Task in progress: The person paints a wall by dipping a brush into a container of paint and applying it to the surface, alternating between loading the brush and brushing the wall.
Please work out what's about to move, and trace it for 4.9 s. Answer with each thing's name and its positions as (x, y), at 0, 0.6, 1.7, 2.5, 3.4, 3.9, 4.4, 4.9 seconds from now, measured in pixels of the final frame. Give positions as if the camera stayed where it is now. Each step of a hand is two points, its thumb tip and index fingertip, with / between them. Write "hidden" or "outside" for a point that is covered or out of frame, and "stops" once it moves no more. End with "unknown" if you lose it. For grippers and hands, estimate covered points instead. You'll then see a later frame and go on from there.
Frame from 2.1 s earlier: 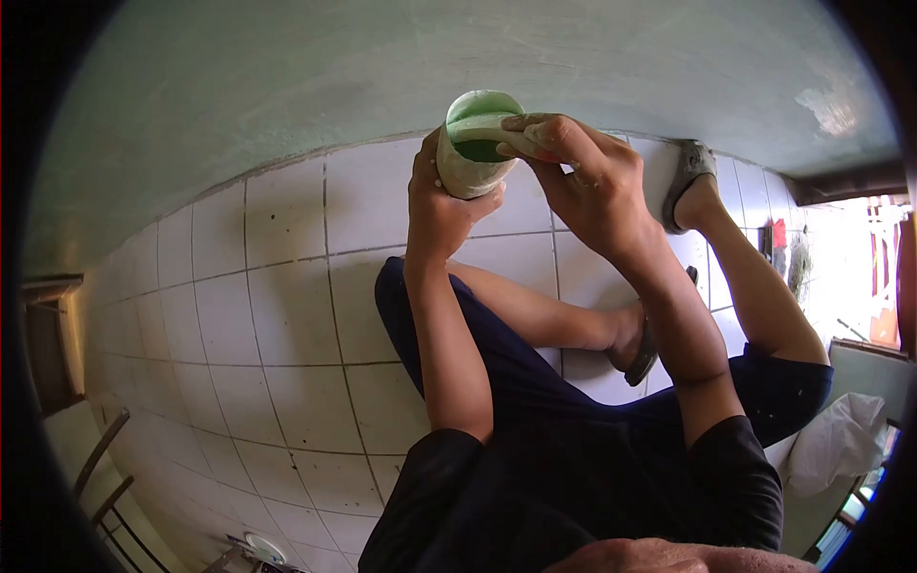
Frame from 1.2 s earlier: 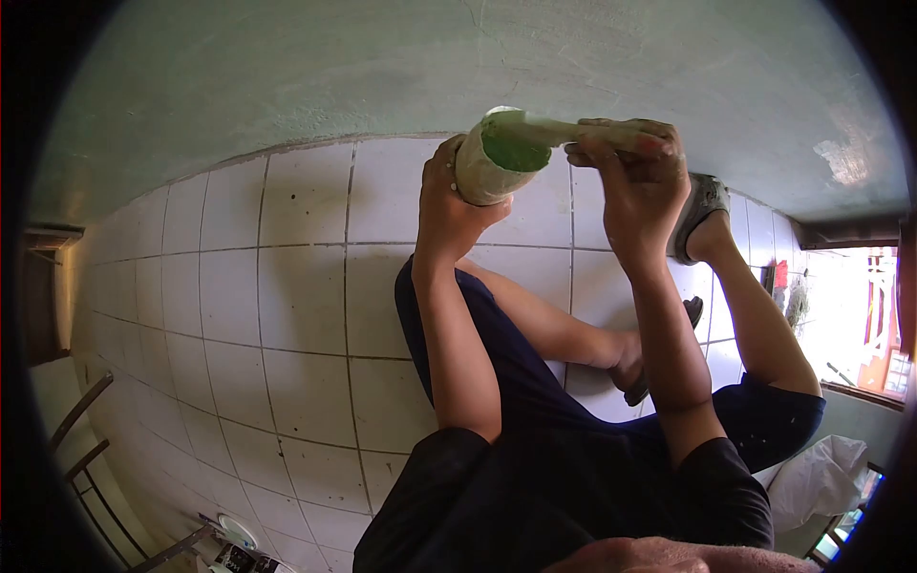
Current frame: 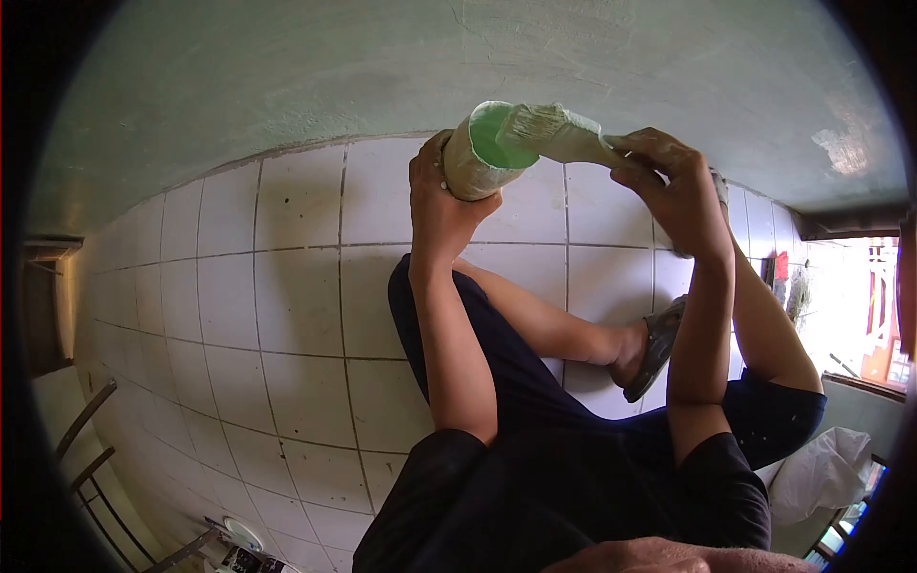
white plastic paint container: (487, 150) (496, 154) (379, 153) (350, 156) (315, 181) stops
flat paintbrush: (585, 142) (566, 137) (547, 120) (469, 119) (424, 111) (614, 142) (504, 117) (429, 122)
left hand: (499, 188)/(456, 133) (502, 196)/(465, 138) (421, 174)/(356, 157) (401, 166)/(337, 162) (371, 173)/(311, 191) unknown
right hand: (619, 168)/(615, 144) (588, 163)/(575, 162) (550, 129)/(546, 124) (486, 131)/(483, 125) (442, 123)/(446, 115) (599, 146)/(599, 140) (506, 136)/(507, 127) (430, 138)/(431, 132)

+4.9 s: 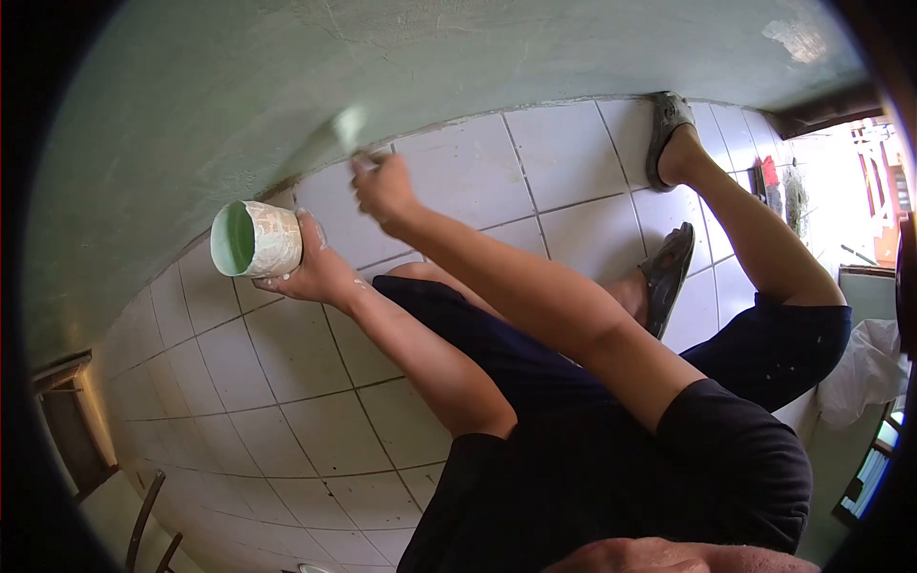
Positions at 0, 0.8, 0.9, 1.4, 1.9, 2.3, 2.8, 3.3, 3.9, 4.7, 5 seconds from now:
white plastic paint container: (256, 239) (259, 231) (259, 232) (259, 239) (248, 261) (247, 259) (249, 253) (256, 243) (279, 203) (277, 211) (285, 200)
flat paintbrush: (352, 140) (356, 140) (331, 153) (422, 68) (445, 67) (263, 136) (599, 52) (451, 59) (513, 64) (372, 90) (621, 64)
left hand: (302, 207)/(256, 243) (306, 202)/(258, 234) (306, 203)/(258, 235) (299, 212)/(257, 247) (284, 237)/(251, 276) (281, 233)/(248, 269) (286, 229)/(251, 269) (297, 221)/(255, 260) (327, 186)/(266, 219) (334, 189)/(273, 209) (336, 186)/(273, 206)
right hand: (357, 156)/(359, 149) (361, 156)/(364, 147) (354, 159)/(355, 148) (398, 96)/(397, 97) (446, 83)/(442, 78) (281, 147)/(287, 147) (584, 56)/(580, 47) (464, 79)/(456, 70) (512, 84)/(517, 70) (395, 109)/(396, 96) (605, 73)/(604, 62)

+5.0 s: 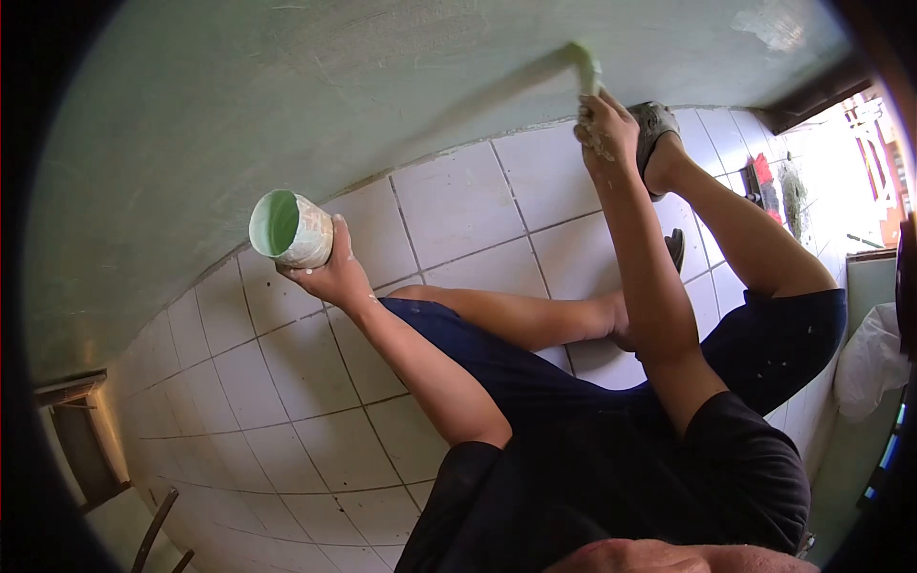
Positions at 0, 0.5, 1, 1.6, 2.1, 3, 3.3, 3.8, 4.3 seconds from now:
white plastic paint container: (292, 229) (301, 224) (368, 186) (468, 175) (474, 176) (481, 186) (492, 188) (477, 189) (485, 189)
flat paintbrush: (590, 83) (420, 135) (548, 110) (562, 111) (561, 111) (546, 160) (542, 171) (504, 174) (492, 182)
left hand: (337, 216)/(282, 235) (347, 209)/(289, 223) (414, 193)/(348, 183) (494, 203)/(432, 158) (492, 204)/(436, 157) (487, 205)/(448, 158) (495, 208)/(462, 159) (496, 211)/(454, 157) (506, 209)/(458, 157)
right hand: (575, 93)/(575, 82) (437, 154)/(438, 137) (570, 152)/(544, 112) (615, 164)/(550, 124) (610, 141)/(550, 134) (601, 178)/(580, 144) (584, 170)/(568, 146) (534, 168)/(526, 145) (515, 178)/(515, 165)

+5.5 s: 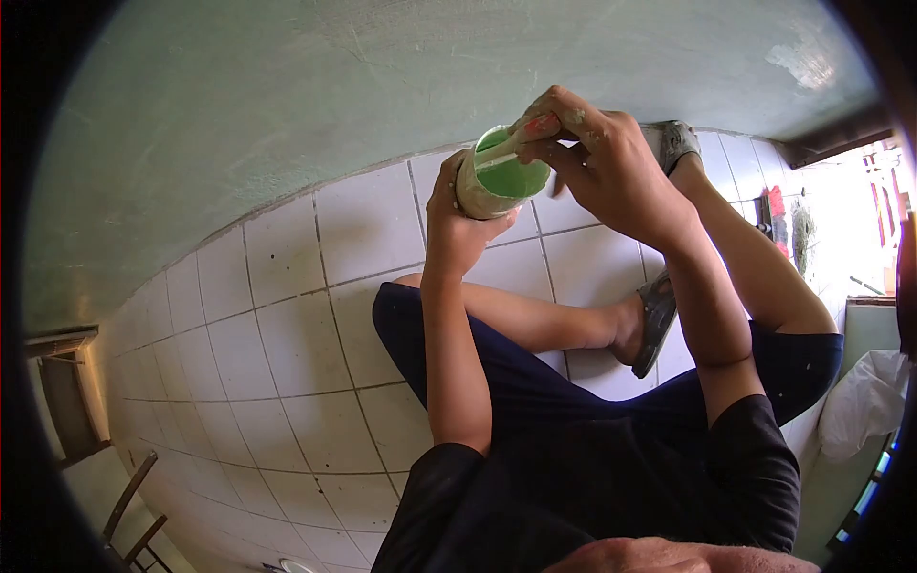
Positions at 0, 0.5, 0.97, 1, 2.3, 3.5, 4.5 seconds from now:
white plastic paint container: (502, 173) (484, 170) (485, 170) (485, 170) (480, 172) (493, 163) (497, 167)
flat paintbrush: (510, 146) (493, 158) (494, 158) (494, 158) (544, 126) (558, 127) (559, 137)
left hand: (516, 207)/(482, 156) (511, 207)/(473, 156) (512, 209)/(475, 158) (512, 209)/(476, 158) (491, 202)/(450, 157) (502, 203)/(464, 155) (504, 203)/(464, 149)
right hand: (536, 145)/(534, 134) (524, 178)/(517, 157) (526, 181)/(516, 160) (526, 180)/(518, 160) (585, 94)/(593, 81) (546, 138)/(556, 124) (550, 127)/(569, 129)

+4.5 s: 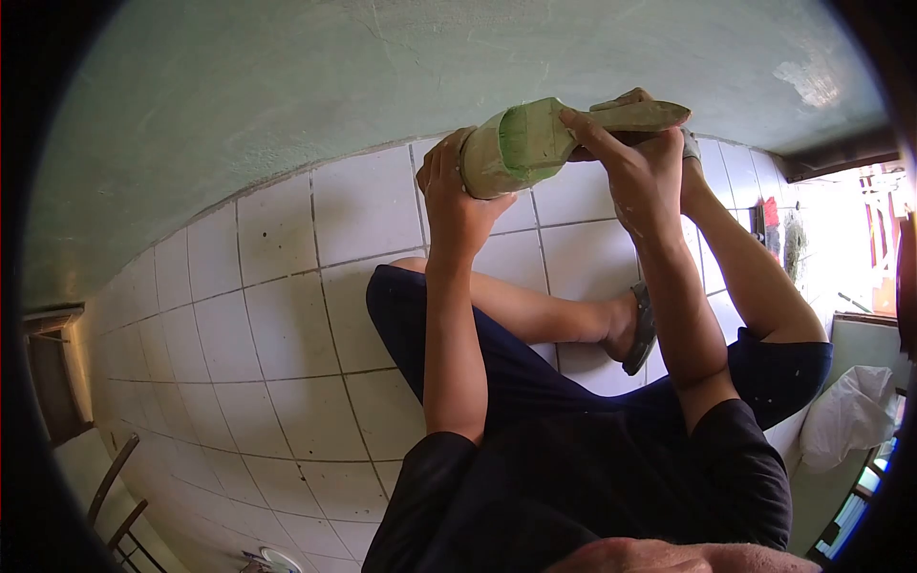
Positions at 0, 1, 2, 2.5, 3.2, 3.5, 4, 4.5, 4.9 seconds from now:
white plastic paint container: (506, 153) (451, 140) (277, 214) (283, 205) (288, 204) (290, 200) (293, 202) (292, 198) (296, 195)
flat paintbrush: (576, 126) (553, 82) (395, 63) (516, 33) (296, 72) (627, 22) (280, 39) (675, 7) (278, 19)
left hand: (509, 190)/(475, 133) (475, 170)/(417, 137) (322, 192)/(276, 227) (326, 189)/(278, 220) (333, 189)/(284, 216) (335, 185)/(283, 214) (333, 190)/(283, 219) (337, 186)/(285, 216) (339, 186)/(283, 208)
right hand: (569, 116)/(586, 120) (576, 83)/(576, 75) (384, 94)/(373, 79) (514, 51)/(513, 38) (317, 89)/(304, 85) (616, 23)/(618, 13) (280, 79)/(266, 68) (658, 4)/outside (285, 35)/(269, 32)

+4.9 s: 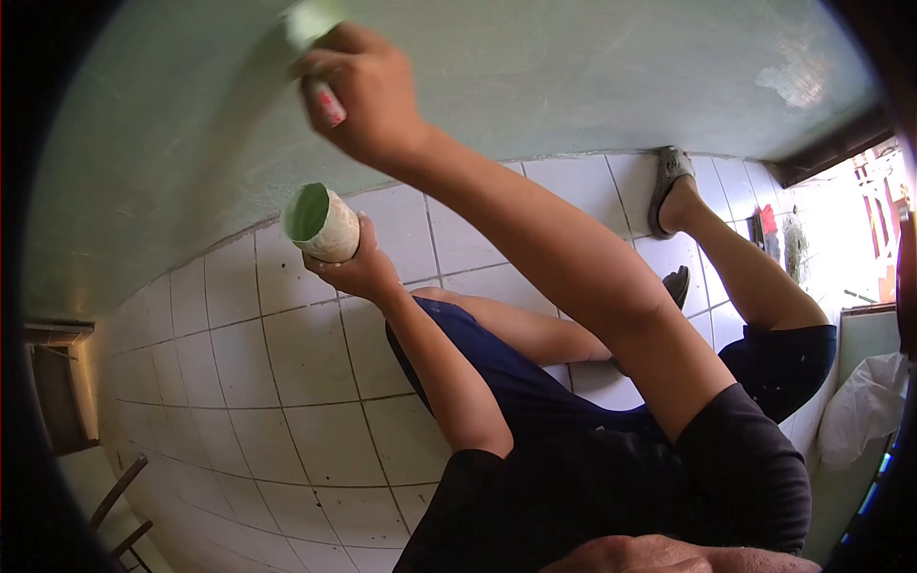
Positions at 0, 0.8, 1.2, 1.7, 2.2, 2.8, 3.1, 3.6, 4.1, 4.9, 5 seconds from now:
white plastic paint container: (321, 223) (336, 209) (351, 199) (353, 199) (349, 199) (352, 200) (351, 198) (337, 208) (357, 194) (509, 191) (515, 192)
flat paintbrush: (315, 57) (392, 13) (636, 4) (403, 10) (705, 51) outside (716, 45) (422, 121) (632, 100) (646, 153) (650, 165)
left hand: (362, 215)/(308, 236) (378, 206)/(323, 221) (396, 200)/(335, 210) (393, 201)/(334, 209) (392, 200)/(332, 213) (393, 201)/(334, 210) (392, 199)/(332, 211) (382, 202)/(327, 221) (400, 193)/(339, 206) (517, 216)/(482, 178) (523, 218)/(489, 179)
right hand: (321, 73)/(307, 69) (384, 25)/(376, 11) outside (397, 28)/(383, 16) (700, 48)/(700, 41) (433, 10)/(421, 0) (709, 43)/(709, 37) (442, 152)/(428, 147) (619, 115)/(615, 108) (666, 149)/(653, 145) (668, 156)/(657, 155)

